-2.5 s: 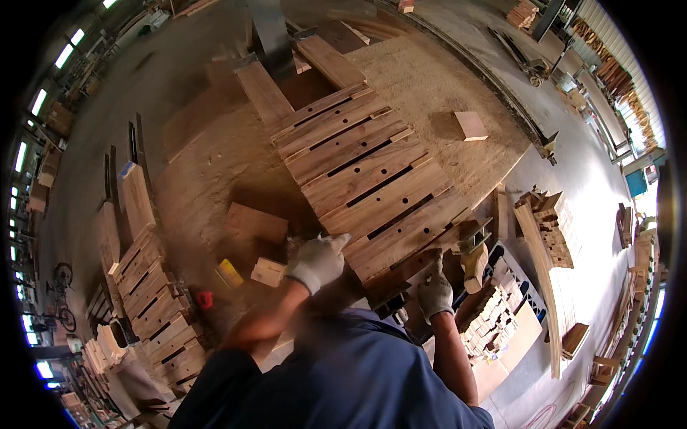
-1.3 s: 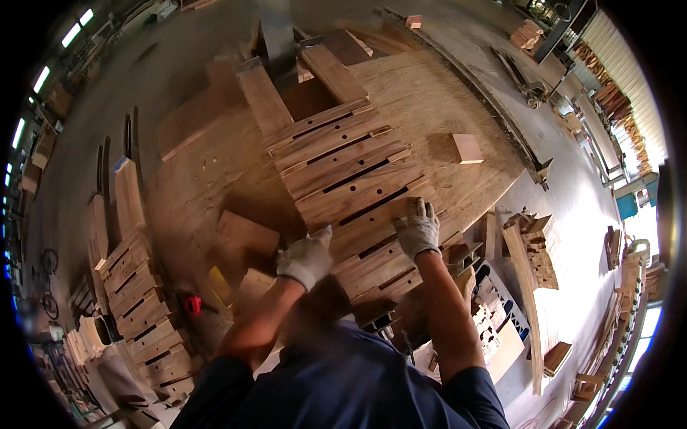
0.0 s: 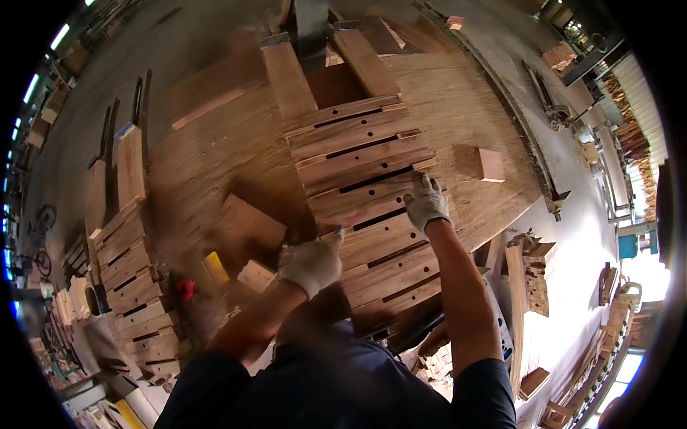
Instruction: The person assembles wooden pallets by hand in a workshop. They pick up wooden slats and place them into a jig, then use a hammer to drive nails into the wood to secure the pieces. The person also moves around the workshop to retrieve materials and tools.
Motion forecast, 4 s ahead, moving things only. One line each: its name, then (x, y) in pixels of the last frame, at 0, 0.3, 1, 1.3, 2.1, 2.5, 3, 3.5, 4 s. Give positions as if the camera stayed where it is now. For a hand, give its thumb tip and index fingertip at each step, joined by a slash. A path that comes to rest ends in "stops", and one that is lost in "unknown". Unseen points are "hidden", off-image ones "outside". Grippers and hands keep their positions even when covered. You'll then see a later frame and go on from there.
left hand: (332, 256)/(338, 232) (333, 257)/(339, 233) (316, 231)/(320, 203) stops

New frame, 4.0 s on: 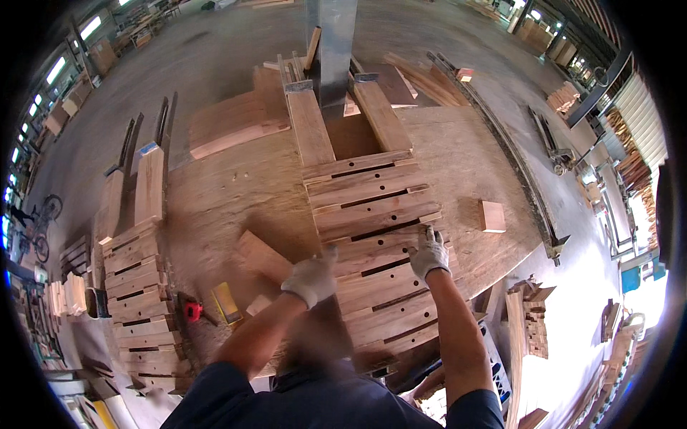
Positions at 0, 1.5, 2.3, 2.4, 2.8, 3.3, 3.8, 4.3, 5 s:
claw hammer with red handle: hidden hidden (309, 305) (309, 305) (309, 305) (317, 326) (375, 386) (357, 383) (373, 376)
tapered wooden mallet head with hole: hidden hidden (460, 353) (460, 353) (460, 353) (460, 353) (460, 349) (460, 346) (407, 415)
left hand: (326, 275)/(330, 251) (329, 271)/(333, 244) (301, 351)/(292, 335) (302, 348)/(292, 330) (298, 329)/(291, 318) (316, 347)/(310, 345) (354, 401)/(349, 397) (333, 398)/(327, 394) (346, 390)/(347, 383)
right hand: (411, 249)/(424, 230) (403, 273)/(412, 258) (393, 407)/(393, 411) (393, 412)/(388, 416) (380, 414)/(374, 417) (406, 398)/(399, 402) (460, 345)/(437, 339) (457, 328)/(452, 318) (402, 401)/(393, 398)

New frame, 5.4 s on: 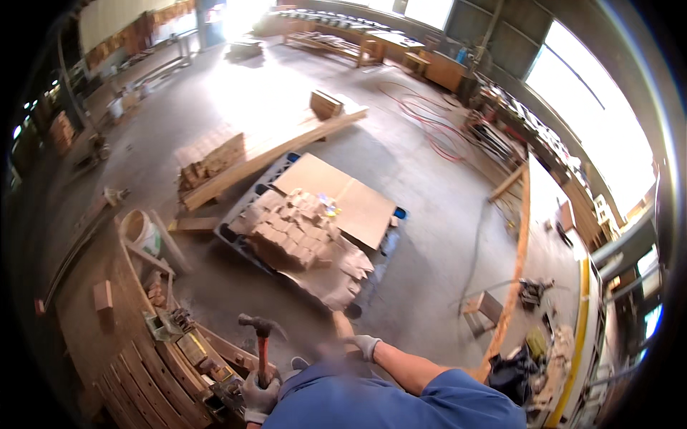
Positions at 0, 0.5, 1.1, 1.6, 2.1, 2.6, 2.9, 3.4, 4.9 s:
claw hammer with red handle: (263, 352) (306, 351) (297, 383) hidden hidden hidden hidden (472, 210) (538, 261)
tapered wooden mallet head with hole: (343, 330) (374, 362) (421, 352) (458, 332) (506, 272) (525, 279) (533, 280) (557, 276) (557, 276)
left hand: (275, 381)/(268, 380) (302, 379)/(294, 374) (304, 397)/(300, 398) (329, 367)/(324, 367) (351, 304)/(347, 304) (387, 257)/(383, 256) (405, 238)/(402, 236) (452, 213)/(453, 214) (464, 215)/(462, 216)
right hand: (342, 338)/(340, 346) (372, 367)/(366, 373) (419, 364)/(411, 370) (445, 347)/(434, 353) (500, 290)/(491, 291) (510, 280)/(507, 281) (522, 281)/(518, 281) (497, 258)/(493, 257) (522, 264)/(520, 264)

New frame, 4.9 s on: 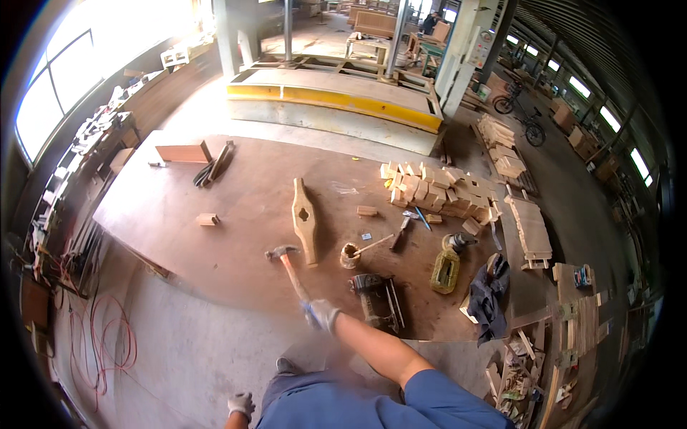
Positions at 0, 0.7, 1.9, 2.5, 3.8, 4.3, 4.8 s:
claw hammer with red handle: (293, 277) (299, 251) stops
small wooden block: (207, 220) (207, 220) (207, 220) (207, 220) hidden hidden (193, 239)
left hand: (249, 394)/(249, 394) (228, 404)/(229, 405) (170, 301)/(173, 302) (174, 256)/(177, 255) (190, 254)/(193, 225) (184, 246)/(185, 219) (179, 243)/(182, 214)
right hand: (300, 302)/(304, 310) (298, 302)/(301, 303) (242, 273)/(253, 275) (245, 278)/(261, 280) (195, 259)/(200, 261) (188, 243)/(183, 246) (189, 240)/(183, 243)

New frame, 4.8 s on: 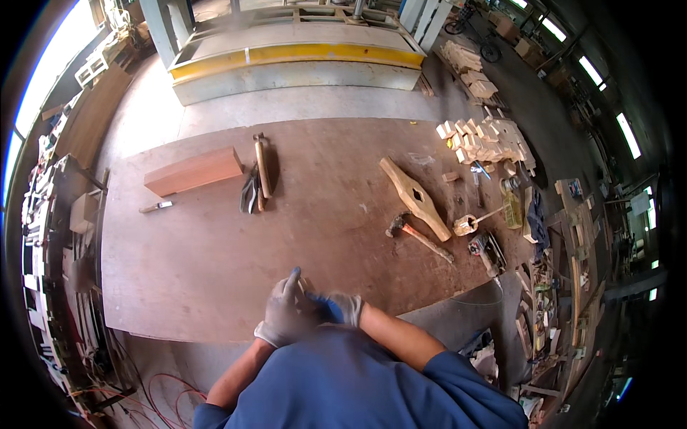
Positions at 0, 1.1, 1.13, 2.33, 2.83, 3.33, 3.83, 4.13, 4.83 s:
claw hammer with red handle: (422, 237) (419, 237) (419, 237) (420, 196) (418, 205) (418, 205) (418, 205) (418, 205) hidden
small wooden block: (305, 286) (358, 226) (358, 226) (358, 226) (361, 220) (390, 214) (384, 219) (384, 219) hidden
left hand: (316, 307)/(298, 272) (280, 327)/(260, 305) (280, 328)/(261, 306) (280, 329)/(267, 310) (285, 328)/(271, 308) (286, 324)/(274, 306) (289, 330)/(277, 312) (264, 336)/(248, 325) (361, 387)/(362, 386)
right hand: (310, 293)/(297, 298) (412, 249)/(424, 238) (417, 251)/(429, 240) (402, 214)/(412, 210) (361, 230)/(373, 220) (386, 226)/(400, 218) (323, 285)/(324, 259) (289, 306)/(280, 280) (277, 297)/(260, 275)

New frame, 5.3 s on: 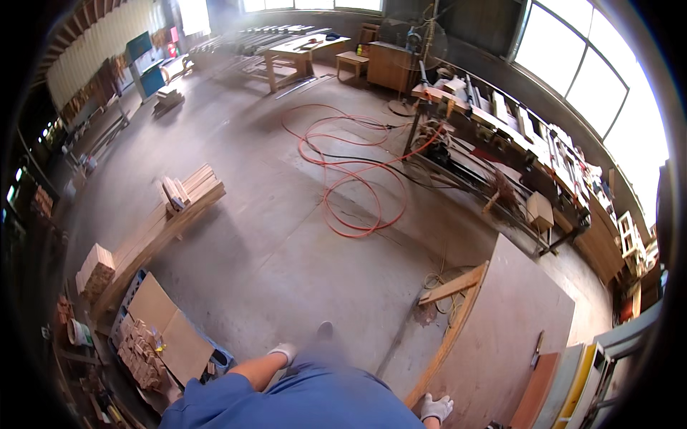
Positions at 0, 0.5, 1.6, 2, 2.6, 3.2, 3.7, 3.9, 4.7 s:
left hand: (291, 356)/(290, 355) (293, 330)/(291, 329) (313, 337)/(311, 338) (317, 327)/(313, 327) (330, 272)/(326, 274) (350, 244)/(346, 247) (395, 209)/(391, 212) (412, 195)/(408, 198) (484, 135)/(483, 134)
right hand: (428, 396)/(449, 398) (435, 363)/(452, 360) (453, 297)/(457, 300) (446, 299)/(450, 302) (439, 283)/(438, 290) (445, 262)/(445, 266) (479, 233)/(479, 237) (480, 238)/(479, 243) (526, 181)/(529, 185)

